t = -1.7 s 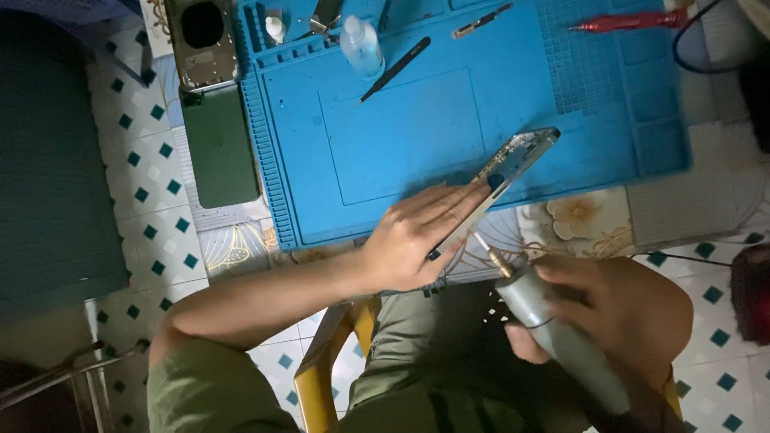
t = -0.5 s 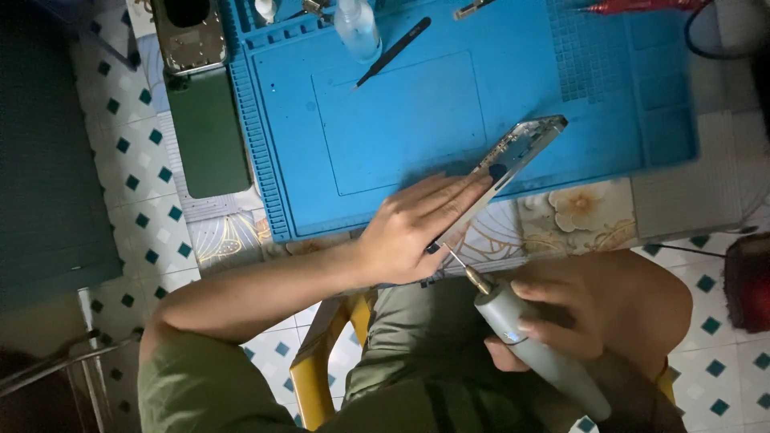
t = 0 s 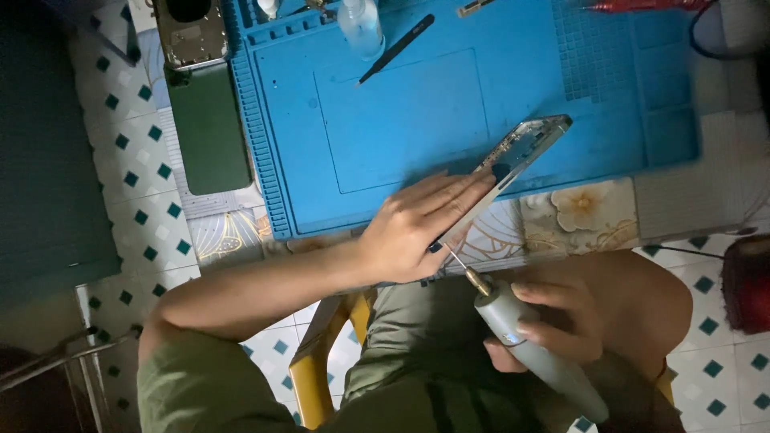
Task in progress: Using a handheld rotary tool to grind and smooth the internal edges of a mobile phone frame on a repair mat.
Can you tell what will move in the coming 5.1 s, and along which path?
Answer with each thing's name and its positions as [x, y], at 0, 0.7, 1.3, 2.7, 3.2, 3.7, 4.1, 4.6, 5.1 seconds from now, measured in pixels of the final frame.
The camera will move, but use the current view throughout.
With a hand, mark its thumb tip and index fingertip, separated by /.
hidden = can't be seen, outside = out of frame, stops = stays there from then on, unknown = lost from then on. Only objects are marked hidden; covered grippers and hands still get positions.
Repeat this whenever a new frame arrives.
grey rotary tool: [533, 343] [530, 343] [526, 344] [554, 324] [537, 337] [530, 340] [540, 340] [548, 327] [541, 328]
right hand: [496, 339]/[523, 328] [493, 338]/[519, 326] [486, 334]/[515, 324] [546, 297]/[540, 267] [502, 322]/[522, 327] [489, 324]/[526, 317] [501, 327]/[532, 316] [531, 321]/[526, 310] [539, 303]/[522, 296]

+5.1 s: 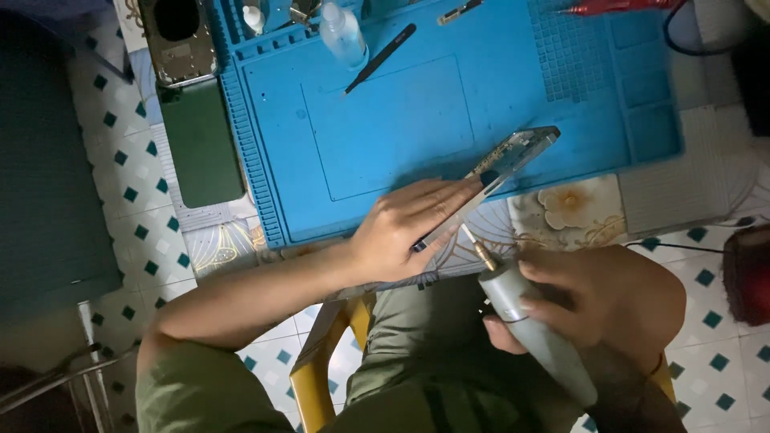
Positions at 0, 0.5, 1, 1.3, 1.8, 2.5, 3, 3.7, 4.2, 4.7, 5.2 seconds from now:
metal phone frame: [488, 182] [489, 181] [489, 183] [489, 183] [490, 182] [488, 183] [489, 180] [488, 183] [486, 190] [487, 192] [494, 197]
grey rotary tool: [532, 326] [537, 321] [528, 329] [532, 327] [540, 324] [535, 327] [540, 320] [547, 322] [570, 324] [587, 328] [587, 325]
right hand: [528, 301]/[513, 296] [500, 323]/[507, 296] [521, 323]/[506, 305] [520, 304]/[526, 337] [518, 304]/[522, 299] [523, 301]/[525, 268] [528, 302]/[534, 262] [527, 306]/[549, 273] [562, 309]/[539, 300] [597, 302]/[549, 273] [562, 290]/[550, 287]

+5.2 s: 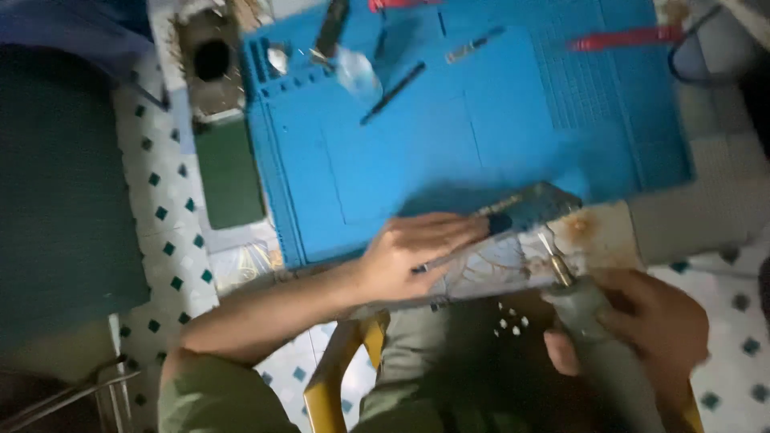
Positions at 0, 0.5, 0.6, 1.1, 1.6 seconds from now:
grey rotary tool: [599, 351] [583, 348] [577, 345] [573, 353] [558, 356]
right hand: [573, 315]/[561, 311] [556, 322]/[563, 319] [556, 311]/[550, 342] [532, 328]/[568, 338] [547, 313]/[554, 311]

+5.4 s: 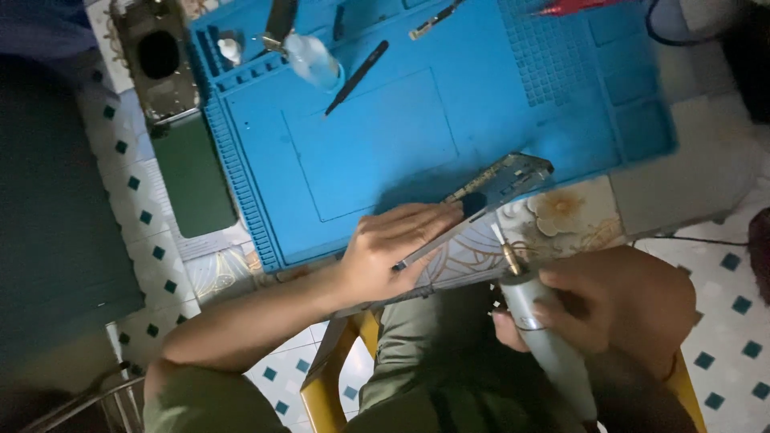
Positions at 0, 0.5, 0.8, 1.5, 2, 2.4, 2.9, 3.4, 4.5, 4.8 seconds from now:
right hand: [537, 312]/[553, 296] [519, 299]/[543, 293] [514, 295]/[533, 281] [511, 287]/[514, 261] [504, 279]/[499, 253] [500, 275]/[492, 256] [491, 272]/[484, 272] [527, 305]/[525, 329] [520, 305]/[551, 299] [489, 326]/[520, 314]

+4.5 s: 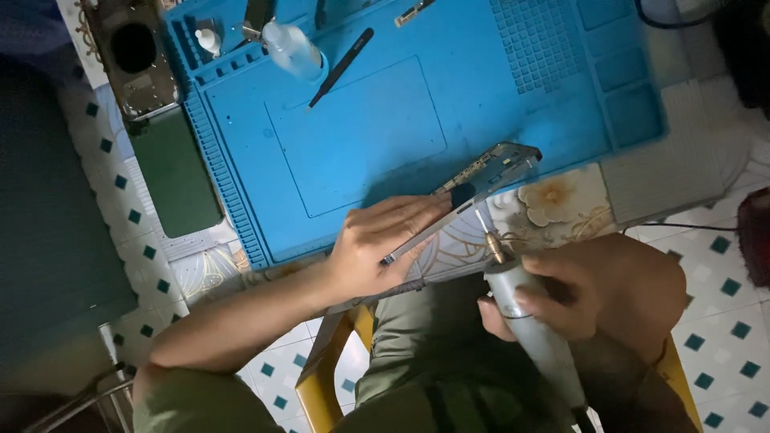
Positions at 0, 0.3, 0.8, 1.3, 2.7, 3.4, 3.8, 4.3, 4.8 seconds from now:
right hand: [512, 297]/[543, 289] [481, 318]/[511, 307] [480, 310]/[506, 304] [496, 307]/[510, 308] [487, 311]/[516, 301] [485, 279]/[496, 260] [522, 292]/[553, 298] [508, 281]/[537, 282] [509, 279]/[530, 273]

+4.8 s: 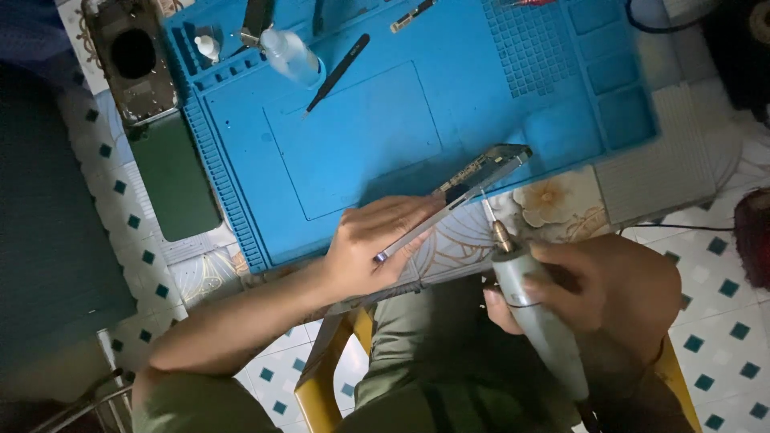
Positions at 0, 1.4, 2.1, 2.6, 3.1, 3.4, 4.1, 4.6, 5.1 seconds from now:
right hand: [505, 280]/[526, 274] [526, 285]/[531, 263] [515, 268]/[511, 250] [490, 248]/[497, 249] [516, 287]/[538, 310] [518, 285]/[524, 327] [518, 289]/[525, 330] [511, 281]/[517, 322] [508, 279]/[515, 321]

